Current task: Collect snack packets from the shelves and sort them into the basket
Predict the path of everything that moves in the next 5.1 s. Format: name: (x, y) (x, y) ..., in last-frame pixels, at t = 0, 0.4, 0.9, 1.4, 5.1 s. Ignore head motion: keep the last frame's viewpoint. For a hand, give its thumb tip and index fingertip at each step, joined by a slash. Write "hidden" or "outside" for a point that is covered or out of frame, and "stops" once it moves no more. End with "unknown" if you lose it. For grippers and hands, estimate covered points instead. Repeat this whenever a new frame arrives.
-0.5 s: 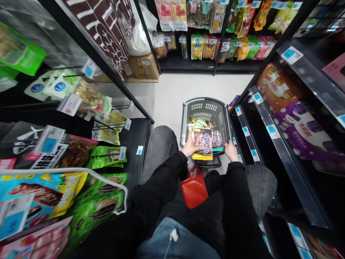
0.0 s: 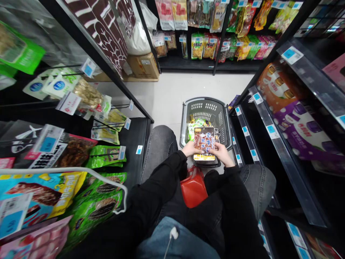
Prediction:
left hand: (205, 154)/(203, 148) (204, 151)/(201, 146) (204, 147)/(203, 145) (204, 145)/(203, 144) unknown

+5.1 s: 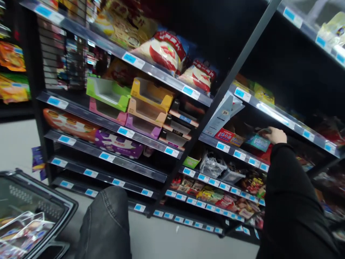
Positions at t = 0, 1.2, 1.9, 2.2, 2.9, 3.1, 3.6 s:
stack of brown and teal snack packets: (259, 140) (172, 179) outside outside outside outside outside
right hand: (263, 136)/(264, 132) (186, 183)/(187, 180) outside outside/(10, 245) outside outside outside

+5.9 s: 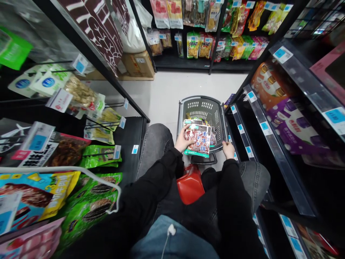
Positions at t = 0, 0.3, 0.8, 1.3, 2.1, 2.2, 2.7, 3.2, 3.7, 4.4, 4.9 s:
stack of brown and teal snack packets: (200, 160) (199, 160) (199, 160) (197, 163) (199, 162) (199, 162) (199, 145) (199, 141) (200, 153) (198, 156) (199, 157)
brown and teal snack packet: (198, 140) (200, 140) (205, 137) (205, 138) (205, 137) (205, 137) (225, 131) (212, 136) hidden hidden hidden
left hand: (196, 141)/(189, 126) (198, 140)/(193, 127) (202, 146)/(198, 146) (202, 149)/(200, 146) (203, 148)/(201, 144) (203, 147)/(201, 143) (199, 143)/(198, 139) (199, 140)/(191, 124) (202, 144)/(200, 138) (202, 147)/(200, 145) (202, 147)/(201, 145)
right hand: (221, 139)/(221, 142) (206, 144)/(210, 145) (204, 147)/(207, 143) (203, 148)/(205, 145) unknown

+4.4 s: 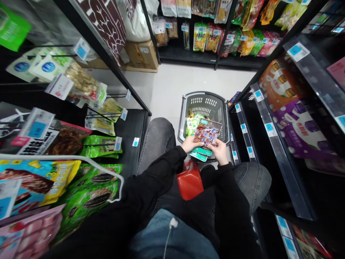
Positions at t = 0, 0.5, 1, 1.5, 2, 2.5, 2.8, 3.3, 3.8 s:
stack of brown and teal snack packets: (200, 153) (200, 154) (201, 154) (198, 134) (203, 138) (205, 136) (205, 138) stops
brown and teal snack packet: (207, 134) (206, 135) (205, 136) (226, 132) (215, 137) hidden hidden hidden hidden
left hand: (205, 144)/(202, 142) (204, 144)/(203, 142) (205, 148)/(204, 142) (200, 140)/(200, 132) (203, 142)/(200, 134) (204, 143)/(202, 138) (204, 145)/(203, 142) (206, 143)/(204, 141) (207, 143)/(206, 141)
right hand: (207, 144)/(208, 140) (205, 145)/(206, 144) (206, 145)/(205, 144) (224, 141)/(223, 140) (220, 139)/(220, 140) (204, 144)/(205, 143) (205, 145)/(205, 143) (205, 144)/(204, 142) (207, 143)/(206, 140)

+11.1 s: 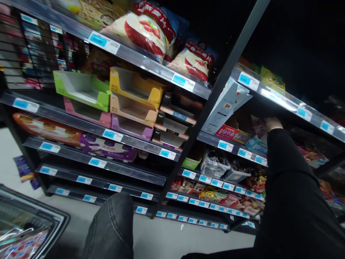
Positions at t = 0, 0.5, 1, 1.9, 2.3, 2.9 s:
brown and teal snack packets: (259, 128) (268, 127) (124, 238) outside outside outside
right hand: (261, 123)/(261, 122) (282, 121)/(281, 120) (151, 204)/(143, 206) outside outside outside

